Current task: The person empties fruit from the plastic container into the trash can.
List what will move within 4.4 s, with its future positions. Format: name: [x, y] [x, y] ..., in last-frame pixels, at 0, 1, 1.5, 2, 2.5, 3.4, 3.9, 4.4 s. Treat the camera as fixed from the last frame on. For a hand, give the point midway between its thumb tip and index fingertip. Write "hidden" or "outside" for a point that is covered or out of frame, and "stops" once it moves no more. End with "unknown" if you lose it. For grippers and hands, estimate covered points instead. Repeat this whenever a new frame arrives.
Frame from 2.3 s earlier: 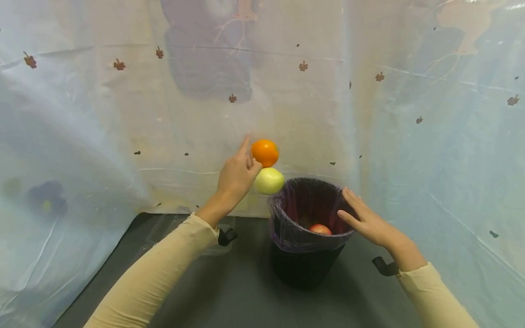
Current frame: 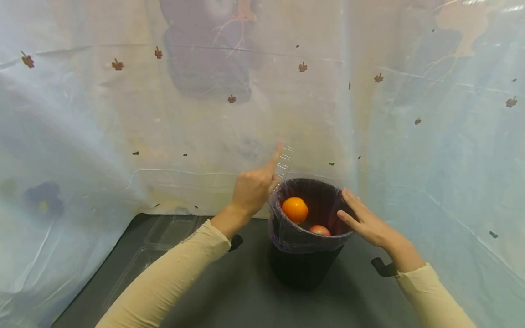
clear plastic container: [279, 169] [242, 185] [232, 207] [228, 230] [222, 253] [215, 286] stops
orange: [294, 210] [303, 218] stops
left hand: [272, 159] [220, 170] [208, 189] [206, 212] [202, 235] [199, 263] [196, 270] [192, 273]

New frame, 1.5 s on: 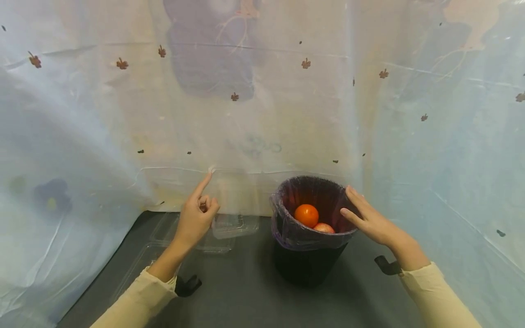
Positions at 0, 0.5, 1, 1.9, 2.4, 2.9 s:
clear plastic container: [235, 205] [232, 228] [226, 250] [219, 282] stops
left hand: [211, 187] [210, 210] [206, 233] [203, 260] [200, 266] [196, 269]

